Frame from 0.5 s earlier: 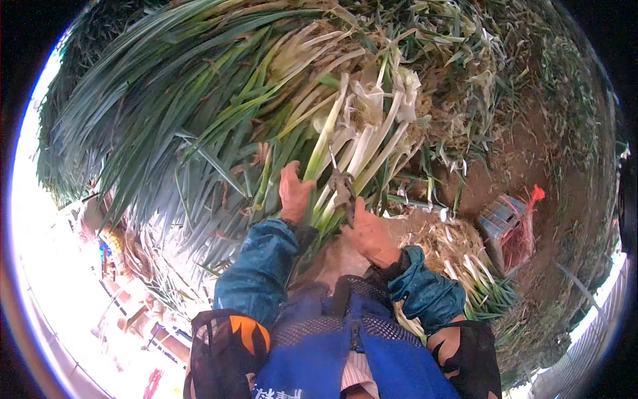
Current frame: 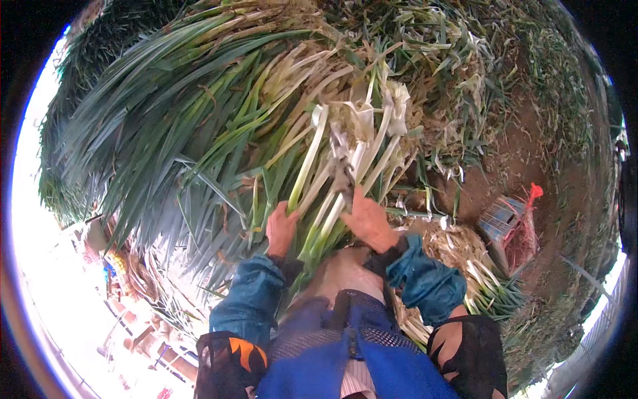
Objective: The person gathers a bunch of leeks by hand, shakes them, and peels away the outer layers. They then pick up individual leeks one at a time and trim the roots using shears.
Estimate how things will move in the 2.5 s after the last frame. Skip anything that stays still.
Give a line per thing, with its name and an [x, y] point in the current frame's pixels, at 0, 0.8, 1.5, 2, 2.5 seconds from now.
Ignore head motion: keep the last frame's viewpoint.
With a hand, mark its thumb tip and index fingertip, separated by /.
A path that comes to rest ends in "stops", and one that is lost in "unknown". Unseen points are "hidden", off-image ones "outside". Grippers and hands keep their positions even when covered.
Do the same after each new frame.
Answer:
metal shears: [342, 180] [322, 183] [323, 200] [328, 222] [329, 221]
leek with white stalk: [303, 175] [306, 192] [318, 190] stops
leek with yellow-green stalk: hidden hidden [279, 143] [298, 186] [302, 187]
left hand: [297, 212]/[289, 205] [299, 235]/[302, 227] [271, 179]/[270, 168] [290, 207]/[297, 194] [296, 206]/[302, 200]
right hand: [344, 213]/[357, 193] [332, 226]/[345, 191] [333, 241]/[342, 207] [337, 262]/[350, 232] [340, 258]/[353, 229]

